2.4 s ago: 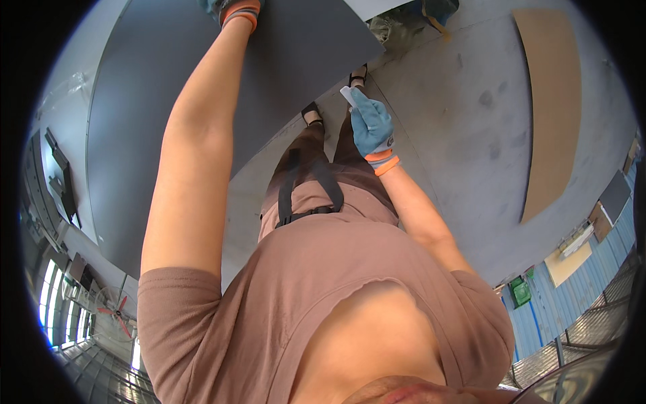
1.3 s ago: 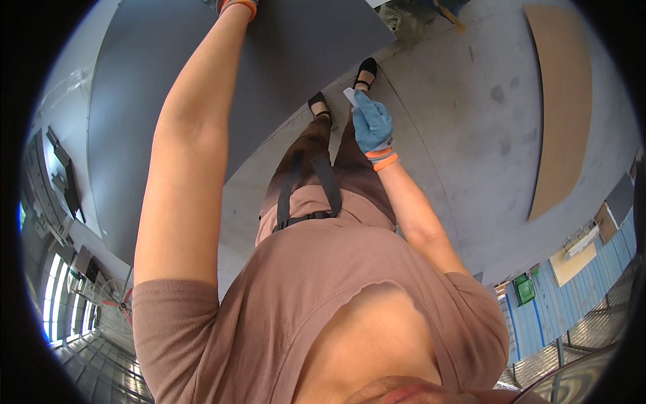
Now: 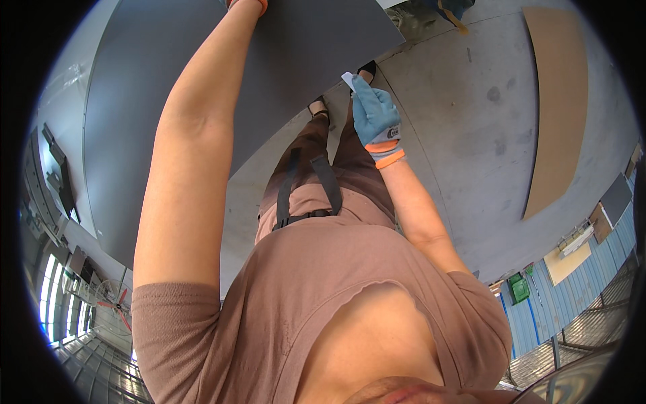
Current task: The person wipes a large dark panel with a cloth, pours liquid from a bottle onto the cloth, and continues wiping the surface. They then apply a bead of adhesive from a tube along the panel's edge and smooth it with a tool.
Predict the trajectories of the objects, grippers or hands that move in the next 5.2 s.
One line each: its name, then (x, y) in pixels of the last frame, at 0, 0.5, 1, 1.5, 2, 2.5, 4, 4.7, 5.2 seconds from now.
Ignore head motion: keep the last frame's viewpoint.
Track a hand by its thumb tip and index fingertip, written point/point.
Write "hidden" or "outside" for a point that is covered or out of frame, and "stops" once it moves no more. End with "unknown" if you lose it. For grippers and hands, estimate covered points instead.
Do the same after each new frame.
small flat metal scraper: (349, 80) (355, 88) (346, 89) (361, 71) (314, 110) (329, 92) outside hidden hidden
right hand: (356, 97)/(357, 79) (360, 104)/(361, 86) (356, 104)/(353, 86) (363, 88)/(366, 69) (329, 123)/(325, 105) (343, 110)/(340, 93) outside unknown

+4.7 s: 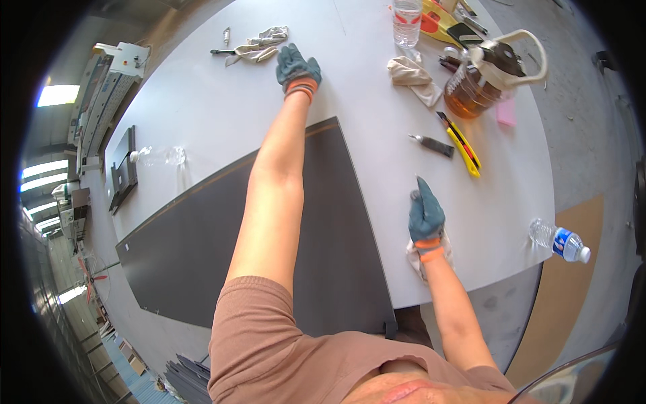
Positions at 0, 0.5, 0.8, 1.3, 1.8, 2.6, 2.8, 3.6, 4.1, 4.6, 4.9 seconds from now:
small flat metal scraper: hidden hidden hidden hidden (421, 348) (386, 356) (417, 315) (440, 203) (440, 235) (481, 247) (495, 233)
small stained white rag: (268, 39) (295, 40) (340, 63) (417, 324) (403, 361) (356, 323) (359, 336) (344, 351) (325, 328) (335, 284) (345, 239)
large crumpled beige cloth: (420, 257) (420, 257) (420, 257) (420, 257) (420, 257) (420, 257) (420, 257) (446, 204) (444, 237) (453, 272) (467, 262)
left hand: (313, 59)/(289, 45) (302, 43)/(298, 39) (313, 69)/(306, 62) (412, 304)/(410, 271) (388, 344)/(411, 325) (348, 312)/(358, 308) (351, 323)/(355, 315) (342, 343)/(342, 334) (321, 321)/(318, 311) (383, 207)/(367, 178) (419, 248)/(401, 229)
right hand: (418, 196)/(419, 180) (420, 199)/(421, 183) (420, 189)/(421, 175) (414, 316)/(398, 320) (422, 356)/(406, 351) (398, 360)/(388, 356) (421, 327)/(420, 314) (444, 213)/(446, 198) (442, 244)/(444, 230) (461, 254)/(452, 249) (478, 247)/(470, 245)

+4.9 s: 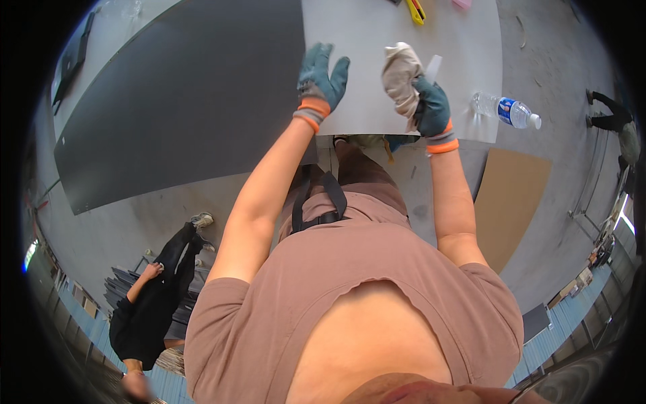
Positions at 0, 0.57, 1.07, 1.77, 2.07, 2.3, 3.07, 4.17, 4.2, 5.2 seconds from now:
small flat metal scraper: (433, 69) (416, 58) (416, 66) (428, 43) (300, 87) (248, 213) (224, 293) (224, 334) (224, 334) (219, 330)
small stained white rag: (275, 51) outside (338, 6) (322, 162) (302, 229) (290, 262) (246, 317) (237, 357) stops
large crumpled beige cloth: (401, 79) (427, 49) (428, 51) (416, 70) (414, 95) hidden hidden hidden hidden hidden
left hand: (350, 65)/(334, 49) (352, 11)/outside (339, 30)/(342, 12) (319, 169)/(320, 158) (298, 223)/(295, 216) (289, 255)/(286, 252) (252, 310)/(250, 309) (246, 351)/(242, 352) stops
right hand: (414, 78)/(406, 76) (417, 64)/(421, 55) (416, 69)/(420, 57) (418, 46)/(423, 33) (300, 100)/(299, 84) (251, 219)/(247, 214) (227, 295)/(226, 292) (224, 336)/(227, 332) (224, 336)/(226, 332) (219, 331)/(223, 328)

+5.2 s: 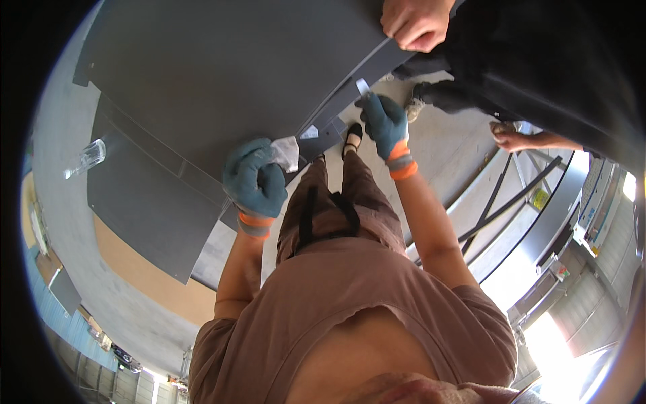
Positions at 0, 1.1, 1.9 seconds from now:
small flat metal scraper: (363, 89) (358, 104) (367, 120)
right hand: (368, 99)/(358, 105) (361, 117)/(357, 104) (373, 128)/(366, 116)

